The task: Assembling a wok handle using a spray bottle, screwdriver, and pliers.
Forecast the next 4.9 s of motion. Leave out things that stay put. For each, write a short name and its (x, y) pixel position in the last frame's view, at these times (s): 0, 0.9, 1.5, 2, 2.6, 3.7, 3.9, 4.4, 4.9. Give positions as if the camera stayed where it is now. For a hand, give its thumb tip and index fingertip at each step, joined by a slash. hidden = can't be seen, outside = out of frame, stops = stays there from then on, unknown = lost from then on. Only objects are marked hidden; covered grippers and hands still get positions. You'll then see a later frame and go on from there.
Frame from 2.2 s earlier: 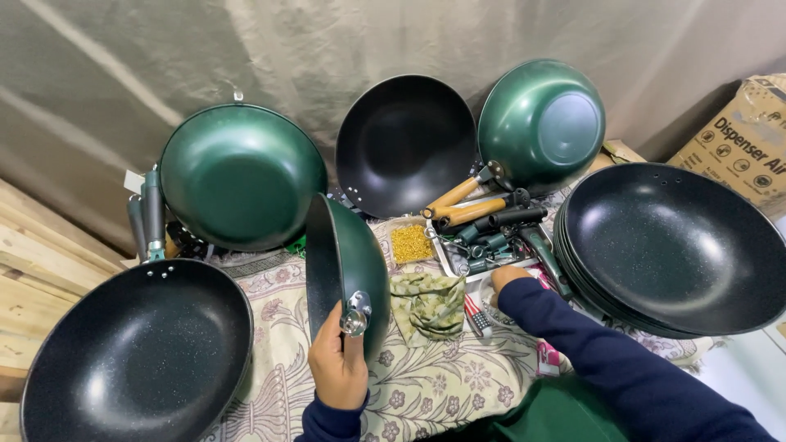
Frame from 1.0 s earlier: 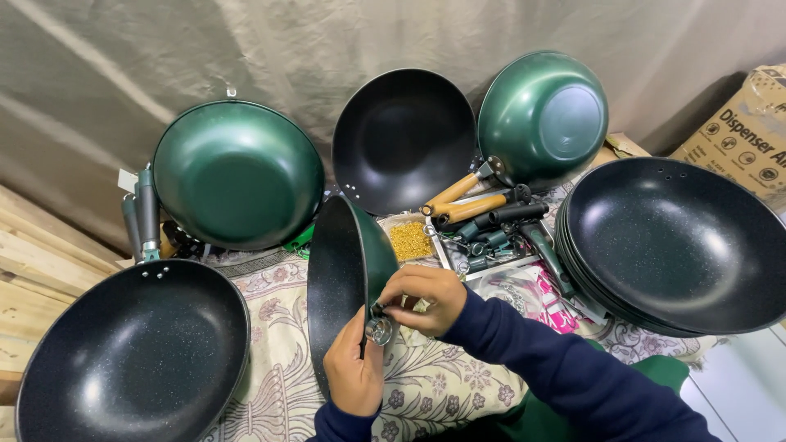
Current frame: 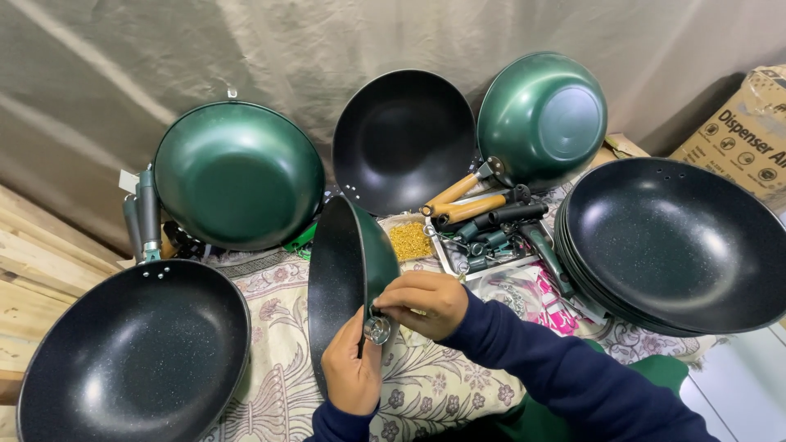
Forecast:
left hand: (375, 333)/(374, 299) (374, 336)/(373, 300) (366, 332)/(366, 296) (365, 328)/(364, 293) (366, 329)/(366, 294) (370, 326)/(364, 292) (373, 324)/(365, 291) (368, 322)/(360, 289) (373, 317)/(361, 290)

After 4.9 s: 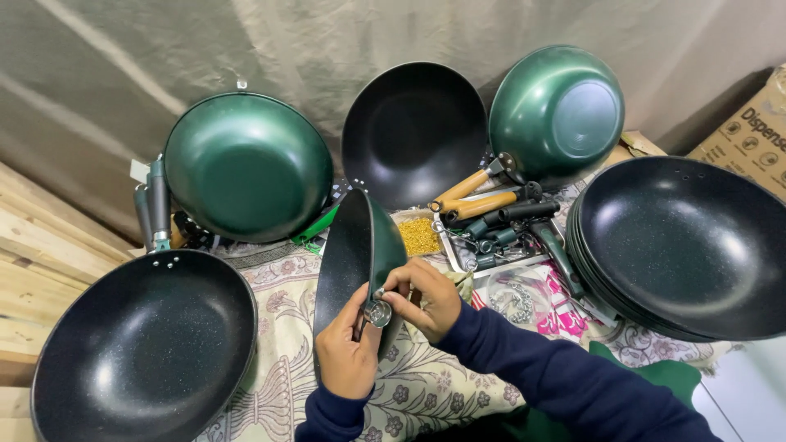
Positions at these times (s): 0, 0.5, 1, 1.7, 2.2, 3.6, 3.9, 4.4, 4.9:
left hand: (380, 312)/(369, 285) (363, 327)/(364, 278) (369, 313)/(359, 276) (352, 324)/(357, 277) (357, 321)/(358, 272) (365, 311)/(356, 263) (383, 304)/(358, 261) (374, 317)/(368, 325) (347, 303)/(347, 308)
right hand: (387, 294)/(387, 290) (399, 288)/(383, 290) (387, 294)/(380, 286) (393, 288)/(377, 287) (390, 287)/(377, 285) (389, 278)/(381, 280) (379, 311)/(374, 291) (392, 298)/(384, 284) (523, 312)/(523, 302)

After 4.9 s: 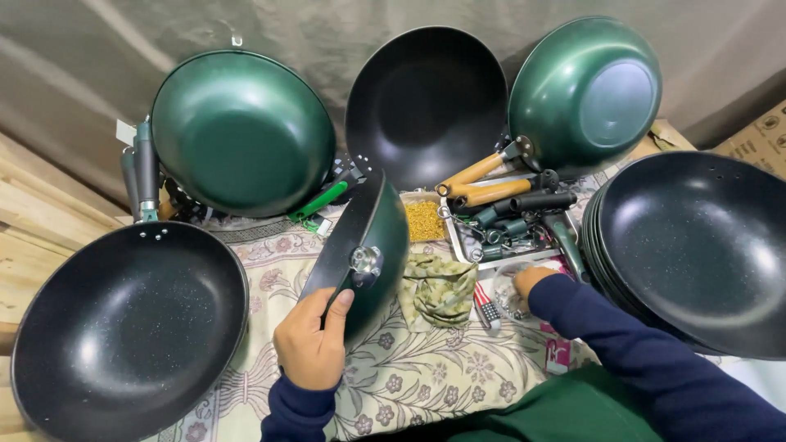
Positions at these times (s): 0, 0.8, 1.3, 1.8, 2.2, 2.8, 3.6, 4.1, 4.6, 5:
green wok with black interior and metal handle bracket: (356, 260) (349, 264) (335, 288) (337, 288) (337, 286) (342, 288) (353, 274) (369, 248) (365, 248) (355, 259)
left hand: (344, 295)/(343, 299) (345, 292)/(346, 297) (348, 300)/(345, 311) (348, 297)/(347, 305) (350, 296)/(348, 300) (355, 295)/(350, 306) (355, 295)/(362, 282) stops
right hand: (525, 303)/(525, 292) (499, 281)/(502, 277) (362, 267)/(352, 272) (363, 275)/(343, 289) (362, 274)/(339, 284) (365, 274)/(327, 283) (401, 202)/(385, 179) (516, 285)/(504, 279) (505, 291)/(508, 287) (515, 294)/(514, 290)

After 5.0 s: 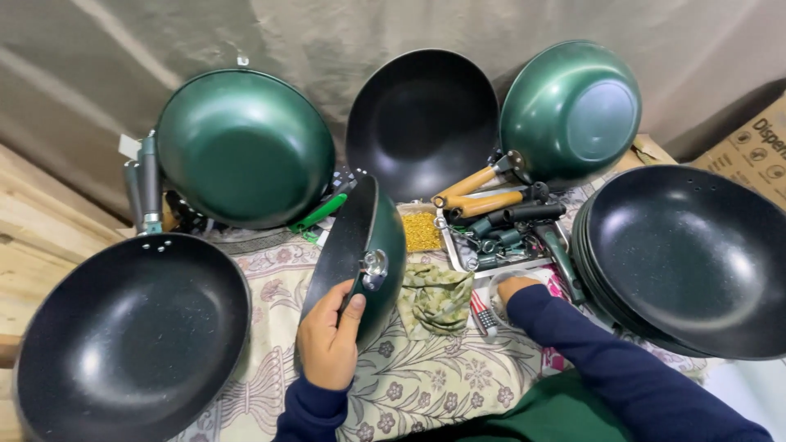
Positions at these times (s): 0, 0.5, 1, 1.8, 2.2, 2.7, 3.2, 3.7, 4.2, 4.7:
green wok with black interior and metal handle bracket: (355, 265) (351, 275) (355, 278) (359, 281) (355, 281) (349, 281) stops
left hand: (357, 296)/(362, 283) (364, 306)/(371, 302) (376, 309)/(381, 306) (381, 311)/(386, 307) (372, 305)/(379, 296) (374, 303)/(381, 291) (379, 304)/(386, 295) (373, 300)/(381, 295) (378, 304)/(383, 296) (378, 303)/(384, 301)
right hand: (507, 301)/(506, 297) (398, 296)/(402, 298) (387, 305)/(391, 302) (393, 306)/(390, 297) (387, 313)/(399, 300) (385, 317)/(390, 292) (392, 296)/(390, 291) (391, 288)/(386, 288) (390, 297)/(396, 298) (392, 297)/(393, 287)

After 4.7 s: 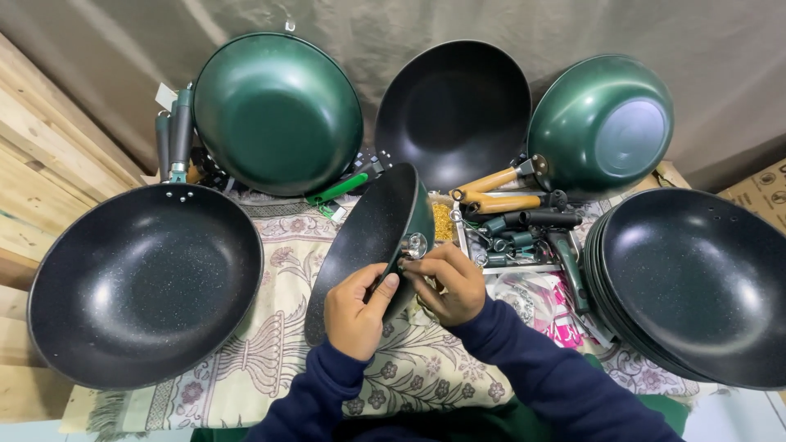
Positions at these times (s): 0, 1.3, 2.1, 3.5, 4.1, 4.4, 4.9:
green wok with black interior and metal handle bracket: (371, 250) (403, 277) (383, 279) stops
screwdriver with stars-and-stripes handle: hidden (489, 308) hidden hidden (485, 274) (524, 229) (417, 233)
left hand: (393, 274)/(397, 275) (443, 272)/(447, 261) (300, 235)/(295, 232) (472, 313)/(474, 265) (363, 247)/(353, 211) (344, 252)/(323, 212) (388, 243)/(375, 221)
right hand: (407, 271)/(410, 260) (457, 245)/(445, 199) (456, 302)/(458, 276) (476, 286)/(480, 287) (484, 279)/(508, 272) (531, 228)/(547, 233) (406, 257)/(408, 253)

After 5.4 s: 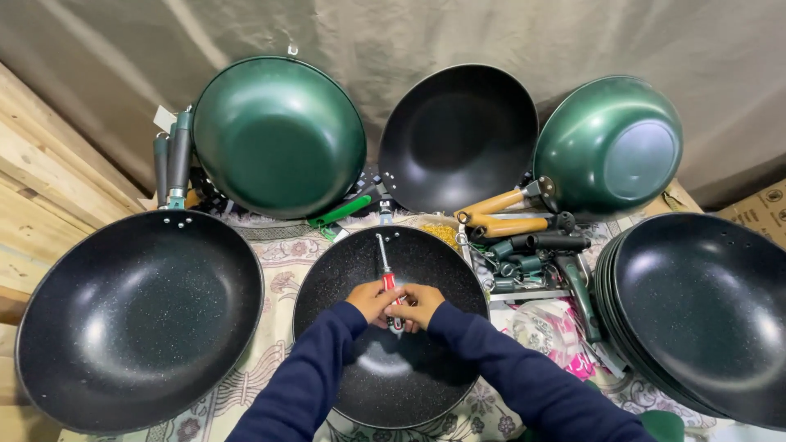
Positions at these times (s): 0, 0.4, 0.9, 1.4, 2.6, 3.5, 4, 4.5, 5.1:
left hand: (401, 288)/(398, 297) (402, 289)/(399, 300) (402, 290)/(397, 303) (402, 290)/(398, 302) (404, 325)/(399, 296) (400, 327)/(392, 286) (399, 332)/(393, 287) (397, 334)/(390, 284) (399, 334)/(387, 281)

